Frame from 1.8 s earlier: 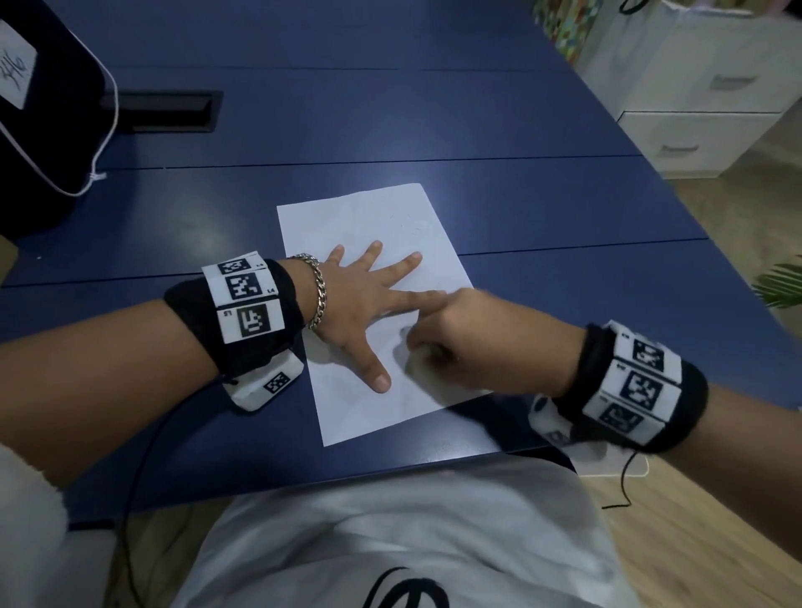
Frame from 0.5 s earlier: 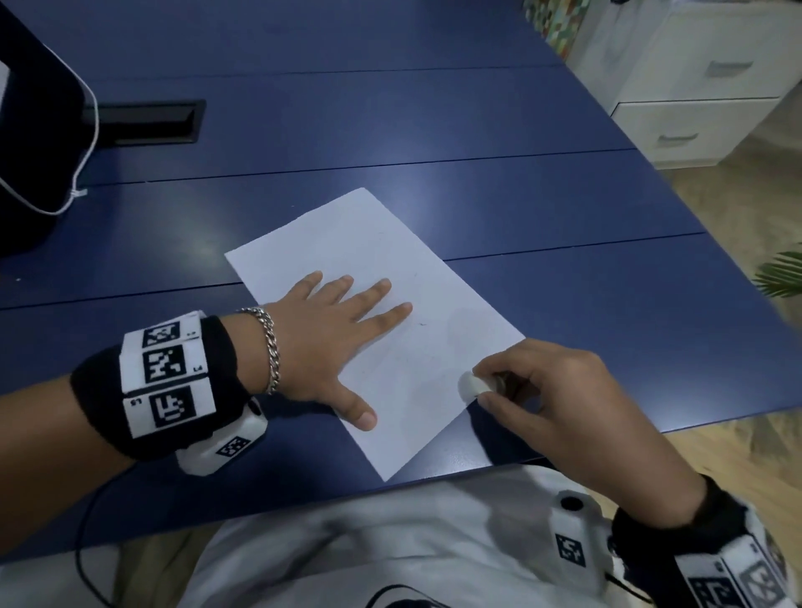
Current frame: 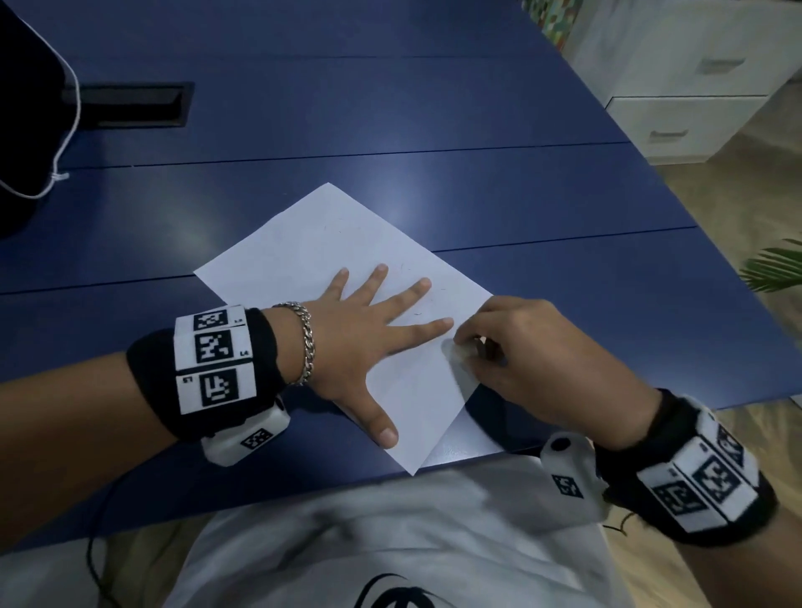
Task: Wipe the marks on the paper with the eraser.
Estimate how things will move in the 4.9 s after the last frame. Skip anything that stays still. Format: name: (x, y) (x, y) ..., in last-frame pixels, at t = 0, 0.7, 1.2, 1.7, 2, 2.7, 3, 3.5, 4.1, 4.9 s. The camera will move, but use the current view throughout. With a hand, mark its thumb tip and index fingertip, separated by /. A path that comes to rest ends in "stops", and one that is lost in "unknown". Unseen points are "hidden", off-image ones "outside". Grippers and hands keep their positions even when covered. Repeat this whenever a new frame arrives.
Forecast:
white sheet of paper: (361, 313) (361, 313) (316, 319) (316, 317) (316, 317) (316, 317) (339, 311) (354, 306) (353, 304) (362, 332)
small white eraser: (462, 350) (466, 358) (457, 331) (435, 390) (430, 391) (451, 359) (464, 341) (413, 328) (430, 338) (472, 364)
left hand: (391, 444)/(447, 316) (391, 444)/(447, 312) (413, 435)/(441, 304) (410, 439)/(435, 298) (410, 440)/(435, 298) (405, 436)/(428, 292) (348, 438)/(400, 277) (385, 421)/(407, 288) (384, 428)/(406, 286) (386, 415)/(405, 282)
right hand: (469, 350)/(460, 355) (480, 363)/(475, 372) (466, 331)/(458, 335) (448, 399)/(457, 409) (441, 394)/(447, 404) (462, 355)/(466, 365) (473, 341)/(472, 348) (427, 328)/(422, 333) (446, 342)/(454, 354) (476, 366)/(476, 371)

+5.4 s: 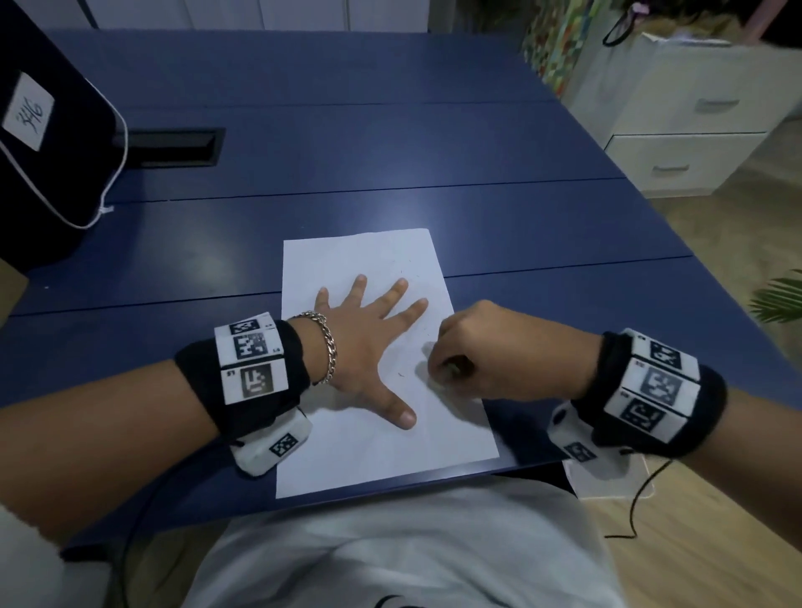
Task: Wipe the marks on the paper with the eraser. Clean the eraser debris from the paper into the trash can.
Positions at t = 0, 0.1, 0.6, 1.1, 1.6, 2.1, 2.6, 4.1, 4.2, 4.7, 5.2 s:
white sheet of paper: (371, 350) (371, 350) (370, 347) (369, 351) (369, 351) (364, 376) (356, 439) outside outside (623, 504) (599, 471)
small white eraser: (439, 375) (445, 340) (521, 362) (535, 368) stops
left hand: (411, 427)/(421, 300) (410, 429)/(423, 301) (385, 288)/(374, 235) (360, 245)/(351, 233) (329, 224)/(344, 228) (311, 270)/(295, 267) (238, 372)/(252, 340) (576, 574)/(592, 579) (586, 573)/(598, 579) (557, 498)/(575, 494) (574, 464)/(575, 458)
right hand: (465, 372)/(467, 382) (463, 346)/(465, 356) (521, 368)/(520, 367) (506, 415)/(488, 380) (451, 522)/(415, 487) (468, 487)/(445, 465) (514, 477)/(491, 462) outside/(752, 594) outside/(742, 592) (688, 499)/(675, 492) (651, 485)/(640, 474)

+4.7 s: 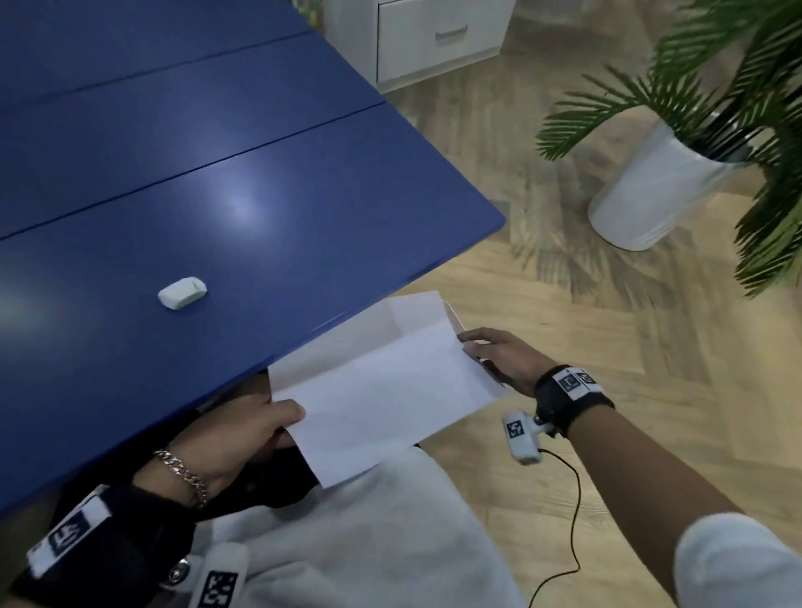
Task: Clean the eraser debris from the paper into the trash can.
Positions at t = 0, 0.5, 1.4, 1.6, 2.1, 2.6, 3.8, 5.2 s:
white sheet of paper: (382, 384) (382, 358) (398, 351) (388, 355) (384, 348) (388, 352) (355, 378) (362, 371)
left hand: (301, 413)/(319, 400) (335, 367)/(341, 359) (345, 363)/(359, 352) (344, 362)/(365, 352) (330, 334)/(337, 345) (343, 340)/(345, 347) (327, 342)/(337, 345) (322, 342)/(326, 351)
right hand: (467, 345)/(459, 344) (455, 344)/(449, 339) (374, 356)/(364, 324) (415, 370)/(414, 352) (448, 340)/(439, 345) (439, 347)/(441, 337) (437, 355)/(440, 362) (432, 374)/(423, 352)

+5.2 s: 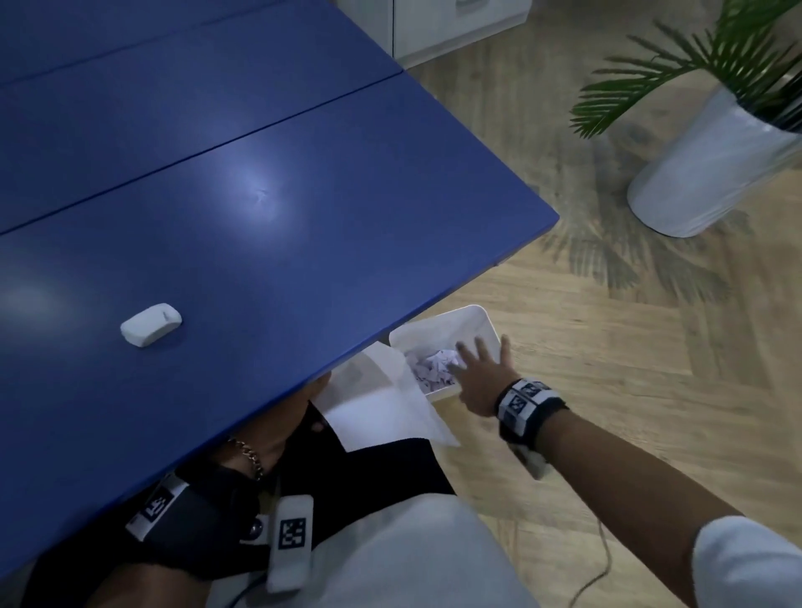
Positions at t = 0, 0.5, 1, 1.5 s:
white sheet of paper: (378, 399) (444, 437) (539, 485) outside
left hand: (332, 363)/(338, 371) (357, 393)/(374, 380) (362, 607)/(400, 554) outside
right hand: (457, 388)/(447, 361) (458, 380)/(455, 384) (606, 380)/(594, 382) (59, 229)/(58, 191)

